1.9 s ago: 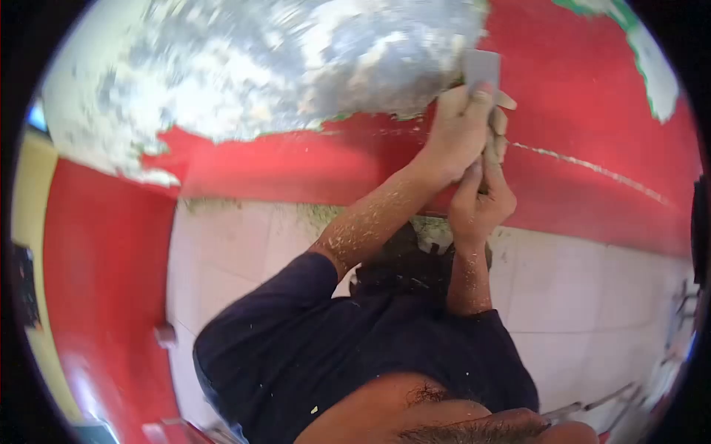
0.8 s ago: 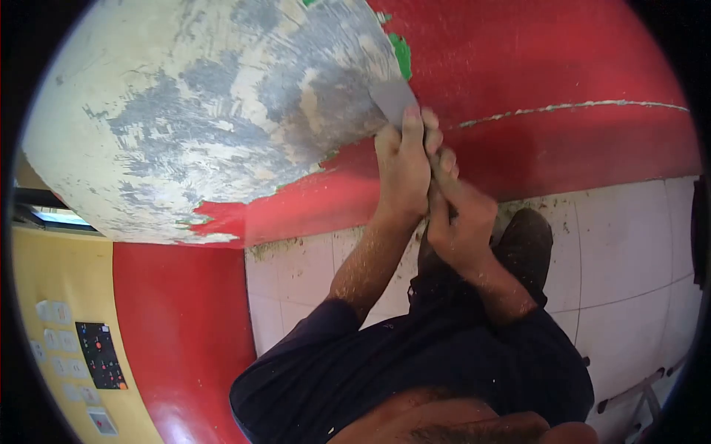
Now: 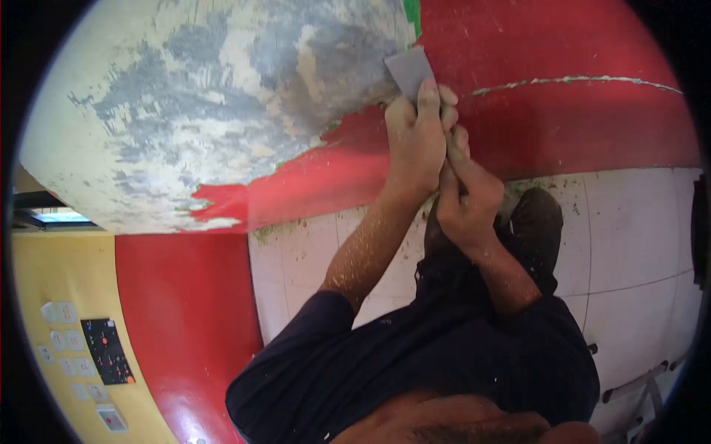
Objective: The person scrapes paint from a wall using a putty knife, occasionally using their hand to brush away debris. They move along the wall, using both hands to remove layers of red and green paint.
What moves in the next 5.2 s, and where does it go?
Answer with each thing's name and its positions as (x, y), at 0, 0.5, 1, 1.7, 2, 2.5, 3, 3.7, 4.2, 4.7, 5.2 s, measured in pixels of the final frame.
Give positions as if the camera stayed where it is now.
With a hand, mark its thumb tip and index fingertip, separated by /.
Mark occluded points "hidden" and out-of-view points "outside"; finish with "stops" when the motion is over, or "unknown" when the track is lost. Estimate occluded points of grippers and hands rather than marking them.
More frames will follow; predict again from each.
metal putty knife: (428, 107) (432, 107) (429, 97) (431, 93) (439, 84) (433, 98) (435, 102) (439, 100) (439, 97) (440, 62) (589, 200)
left hand: (428, 81)/(449, 100) (432, 82)/(453, 103) (429, 73)/(448, 93) (434, 72)/(455, 95) (440, 67)/(460, 92) (431, 69)/(450, 94) (435, 73)/(454, 96) (441, 75)/(460, 94) (439, 68)/(461, 101) (439, 31)/(468, 62) (463, 160)/(473, 147)
right hand: (449, 160)/(445, 135) (450, 160)/(445, 138) (445, 152)/(437, 128) (451, 154)/(447, 124) (453, 143)/(449, 117) (449, 151)/(447, 124) (451, 155)/(447, 126) (462, 157)/(455, 130) (457, 156)/(450, 125) (464, 121)/(454, 86) (581, 229)/(587, 202)

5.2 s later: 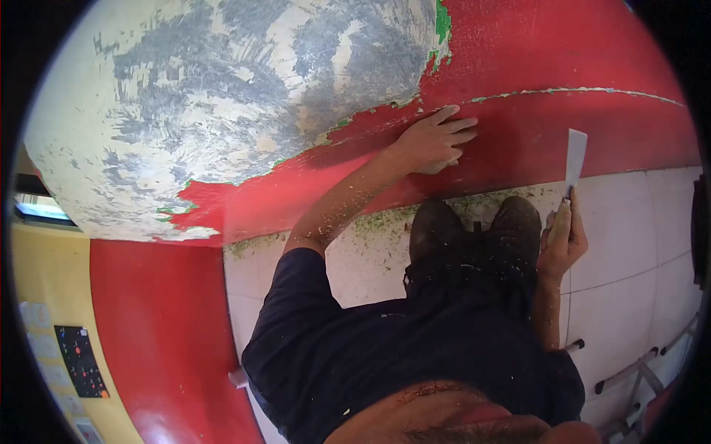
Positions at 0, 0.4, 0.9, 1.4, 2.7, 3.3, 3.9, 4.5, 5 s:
metal putty knife: (570, 186) (468, 160) (415, 126) (413, 125) (577, 264) (465, 200) (375, 105) (394, 99) (389, 92)
left hand: (457, 161)/(465, 149) (458, 131)/(485, 129) (415, 105)/(433, 118) (421, 108)/(431, 123) (220, 320)/(229, 322) (258, 158)/(262, 179) (404, 99)/(399, 125) (413, 89)/(405, 110) (416, 81)/(413, 102)
right hand: (566, 211)/(569, 189) (475, 196)/(477, 169) (421, 159)/(419, 137) (409, 163)/(407, 143) (581, 289)/(561, 271) (433, 234)/(443, 205) (358, 130)/(369, 116) (363, 130)/(362, 113) (352, 126)/(375, 113)

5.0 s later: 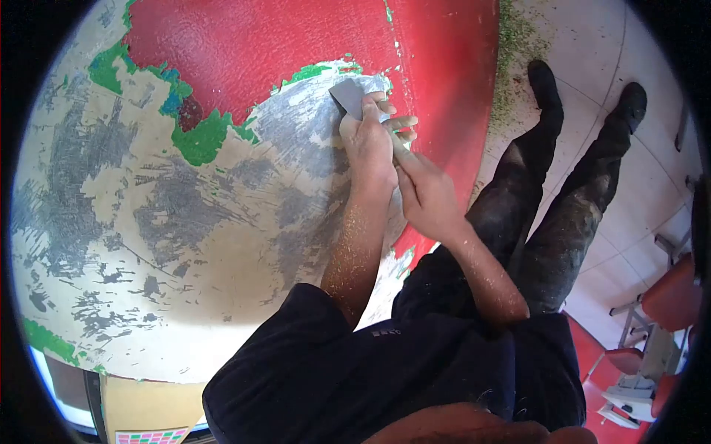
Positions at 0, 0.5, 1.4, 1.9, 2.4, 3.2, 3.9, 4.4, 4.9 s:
metal putty knife: (372, 122) (375, 113) (375, 132) (372, 104) (386, 114) (390, 128) (390, 91) (382, 115) (387, 121)
left hand: (364, 94)/(384, 95) (373, 86)/(394, 92) (358, 97)/(383, 105) (368, 89)/(391, 98) (385, 100)/(400, 111) (390, 107)/(405, 116) (389, 72)/(404, 80) (375, 89)/(400, 89) (376, 84)/(399, 93)
right hand: (394, 164)/(388, 140) (396, 141)/(393, 124) (401, 159)/(394, 147) (397, 138)/(385, 118) (412, 151)/(404, 131) (411, 157)/(404, 139) (405, 125)/(397, 108) (405, 151)/(396, 141) (409, 147)/(402, 140)

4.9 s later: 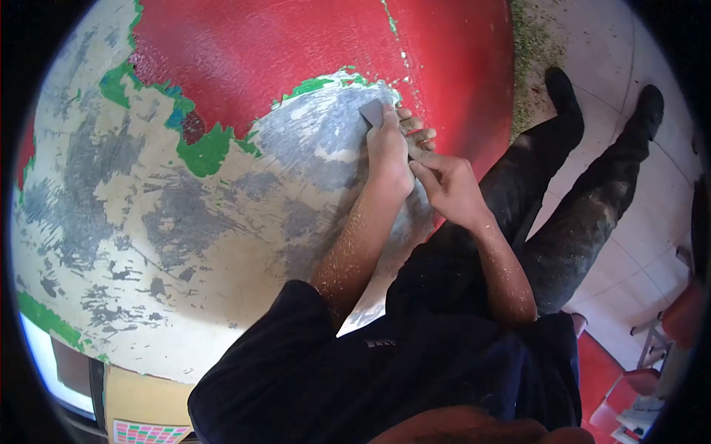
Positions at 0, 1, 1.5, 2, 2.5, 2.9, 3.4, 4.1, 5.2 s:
metal putty knife: (393, 133) (396, 107) (492, 120) (558, 41) (434, 108) (409, 104) (416, 98) (396, 94) (396, 85)
left hand: (381, 95)/(406, 104) (387, 79)/(409, 86) (410, 111)/(374, 73) (443, 88)/(432, 79) (408, 110)/(419, 92) (384, 95)/(408, 79) (388, 86)/(415, 82) (372, 93)/(398, 83) (369, 80)/(399, 76)
right hand: (415, 159)/(409, 153) (416, 148)/(407, 139) (501, 140)/(497, 109) (574, 66)/(560, 35) (467, 116)/(437, 105) (440, 116)/(415, 106) (447, 108)/(424, 99) (442, 102)/(423, 95) (449, 101)/(432, 96)

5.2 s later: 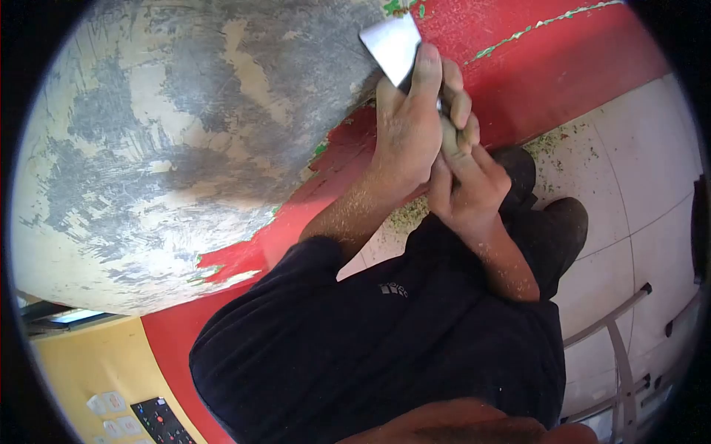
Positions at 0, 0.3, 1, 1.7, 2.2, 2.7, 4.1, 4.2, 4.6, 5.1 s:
metal putty knife: (424, 91) (426, 106) (421, 116) (430, 74) (425, 104) (426, 138) (426, 124) (433, 84) (428, 110) (432, 95)
left hand: (424, 50)/(450, 91) (424, 62)/(450, 99) (421, 56)/(442, 98) (424, 20)/(451, 62) (424, 58)/(444, 98) (427, 95)/(444, 124) (431, 71)/(449, 116) (439, 30)/(455, 81) (424, 59)/(453, 102) (430, 43)/(462, 91)
right hand: (433, 167)/(431, 144) (435, 171)/(432, 146) (445, 173)/(436, 146) (440, 148)/(437, 114) (435, 164)/(434, 134) (440, 190)/(436, 162) (446, 180)/(441, 149) (454, 153)/(445, 120) (450, 177)/(439, 147) (447, 171)/(442, 139)

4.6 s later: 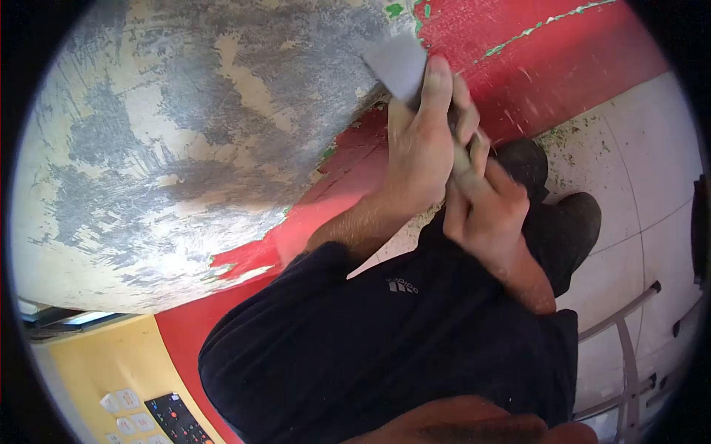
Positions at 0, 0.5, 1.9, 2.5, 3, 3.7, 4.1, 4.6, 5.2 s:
metal putty knife: (435, 115) (438, 101) (437, 106) (447, 107) (441, 52) (448, 63) (444, 69) (446, 68) (457, 65)
left hand: (429, 63)/(461, 107) (435, 46)/(469, 96) (426, 41)/(462, 83) (445, 31)/(475, 78) outside/(463, 37) outside/(469, 33) (436, 4)/(468, 41) outside/(459, 7) outside/(452, 9)
right hand: (459, 182)/(447, 153) (456, 177)/(450, 146) (458, 185)/(451, 155) (469, 174)/(461, 158) (459, 150)/(454, 139) (469, 143)/(463, 120) (467, 157)/(466, 145) (481, 147)/(474, 107) (496, 132)/(502, 101)

